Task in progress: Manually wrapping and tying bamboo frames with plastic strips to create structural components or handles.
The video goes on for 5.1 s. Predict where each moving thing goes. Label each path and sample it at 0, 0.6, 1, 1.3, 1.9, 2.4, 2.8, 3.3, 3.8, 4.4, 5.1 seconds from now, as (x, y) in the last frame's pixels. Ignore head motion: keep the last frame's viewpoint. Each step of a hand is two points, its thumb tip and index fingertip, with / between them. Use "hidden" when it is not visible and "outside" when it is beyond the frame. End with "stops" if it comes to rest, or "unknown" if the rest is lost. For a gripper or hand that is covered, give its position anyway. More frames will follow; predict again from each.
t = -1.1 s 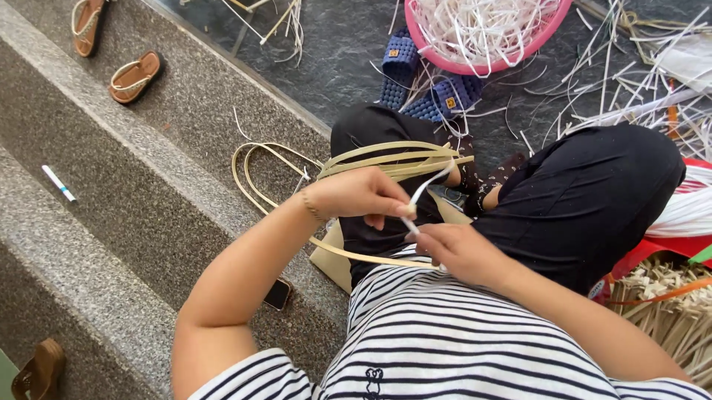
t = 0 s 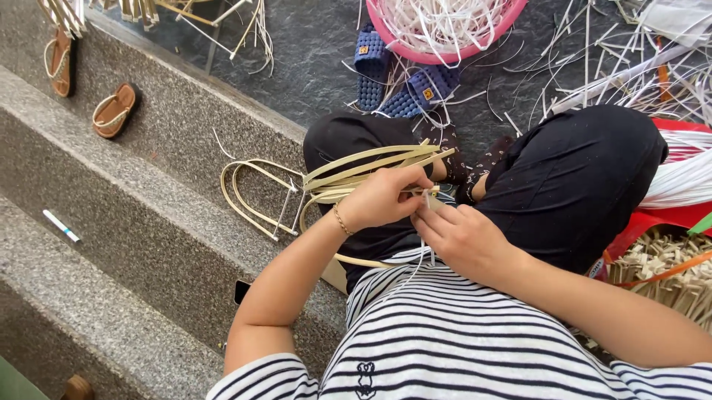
U-shaped bamboo frame: (358, 261) (371, 261) (366, 255) (389, 262) (366, 255) (379, 259) (385, 262) (367, 262) (376, 266) (360, 263) (390, 236)
white plastic tying strip: (426, 228) (438, 216) (440, 220) (436, 217) (437, 219) (432, 221) (434, 219) (433, 224) (433, 223) (428, 222) (420, 206)
left hand: (420, 198)/(426, 186) (431, 195)/(440, 188) (441, 190)/(441, 178) (444, 198)/(435, 193) (437, 190)/(436, 180) (433, 199)/(428, 194) (436, 203)/(431, 199) (437, 201)/(432, 194) (437, 203)/(428, 198) (421, 196)/(430, 187) (407, 189)/(414, 168)
right hand: (433, 238)/(416, 217) (448, 156)/(443, 172) (461, 226)/(447, 209) (444, 181)/(445, 208) (458, 225)/(446, 211) (472, 201)/(477, 218) (452, 169)/(435, 163) (444, 193)/(443, 167) (440, 175)/(436, 177) (433, 197)/(426, 194) (596, 217)/(597, 205)

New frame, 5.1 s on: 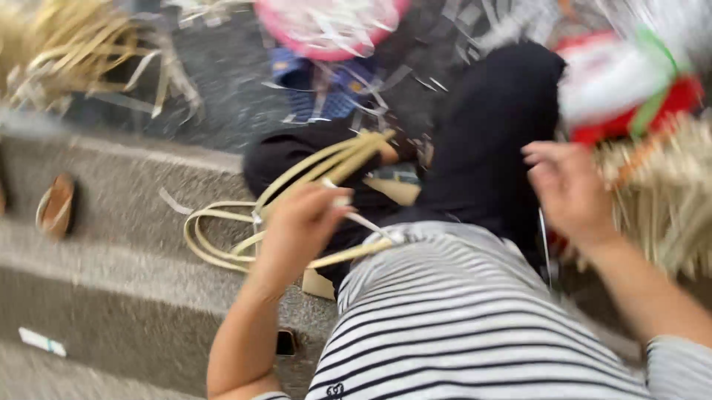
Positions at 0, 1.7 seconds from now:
U-shaped bamboo frame: (339, 257) (321, 100)
white plastic tying strip: (358, 219) (367, 95)
left hand: (341, 208)/(340, 186) (307, 123)/(293, 109)

